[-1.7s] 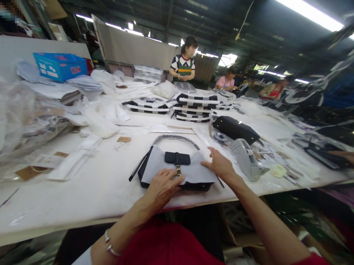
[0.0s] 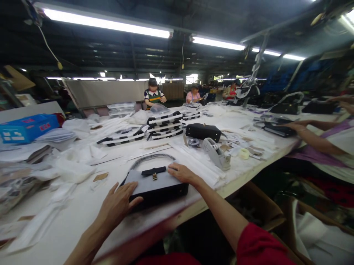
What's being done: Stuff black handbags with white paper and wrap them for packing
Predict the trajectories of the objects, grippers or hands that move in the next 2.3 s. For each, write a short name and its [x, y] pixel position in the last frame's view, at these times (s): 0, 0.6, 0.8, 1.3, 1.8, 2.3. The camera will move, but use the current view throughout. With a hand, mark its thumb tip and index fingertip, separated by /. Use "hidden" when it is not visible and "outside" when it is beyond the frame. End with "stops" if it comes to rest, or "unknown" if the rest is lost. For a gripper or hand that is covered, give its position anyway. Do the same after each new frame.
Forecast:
left hand: [139, 195]/[138, 184] [150, 196]/[157, 182] [148, 196]/[157, 186] [147, 200]/[159, 187] [143, 202]/[159, 188] [144, 201]/[160, 186]
right hand: [169, 170]/[168, 167] [173, 191]/[168, 179] [171, 191]/[168, 174] [173, 189]/[164, 186] [164, 185]/[164, 182] [167, 185]/[165, 183]

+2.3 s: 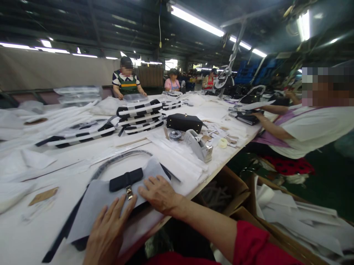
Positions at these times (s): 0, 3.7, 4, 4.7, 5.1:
white foam padding strip: hidden hidden [266, 185] [119, 231] [139, 209]
left hand: [112, 223]/[135, 198] [124, 215]/[136, 197] [125, 210]/[136, 201] [120, 214]/[135, 198] [134, 216]/[134, 196]

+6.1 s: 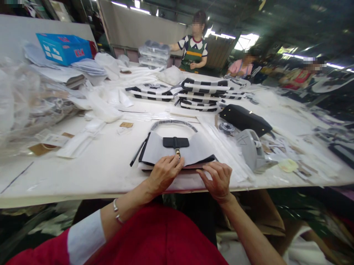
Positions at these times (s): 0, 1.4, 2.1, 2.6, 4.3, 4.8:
black handbag with white paper cover and gold clasp: [176, 152] [172, 148] [171, 146] [165, 142] [161, 135] hidden
left hand: [177, 166]/[184, 159] [170, 162]/[178, 154] [172, 159]/[179, 152] [163, 151]/[175, 143] [159, 146]/[169, 139] unknown
right hand: [201, 169]/[203, 166] [187, 165]/[182, 155] [182, 169]/[183, 150] [186, 152]/[179, 142] [219, 143]/[220, 133] [224, 144]/[224, 142]

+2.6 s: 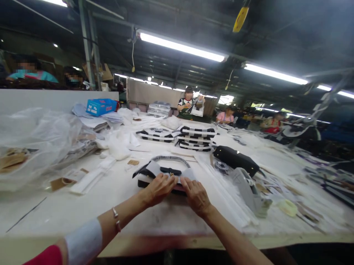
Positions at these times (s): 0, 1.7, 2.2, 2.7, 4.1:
black handbag with white paper cover and gold clasp: [169, 177] [166, 170] hidden hidden [171, 168]
translucent white wrapping strip: hidden hidden [214, 171] [216, 176] [183, 231]
right hand: [187, 189]/[181, 178] [215, 180]/[215, 170] [222, 182]/[222, 181] [226, 185]/[226, 186] [174, 187]/[178, 176]

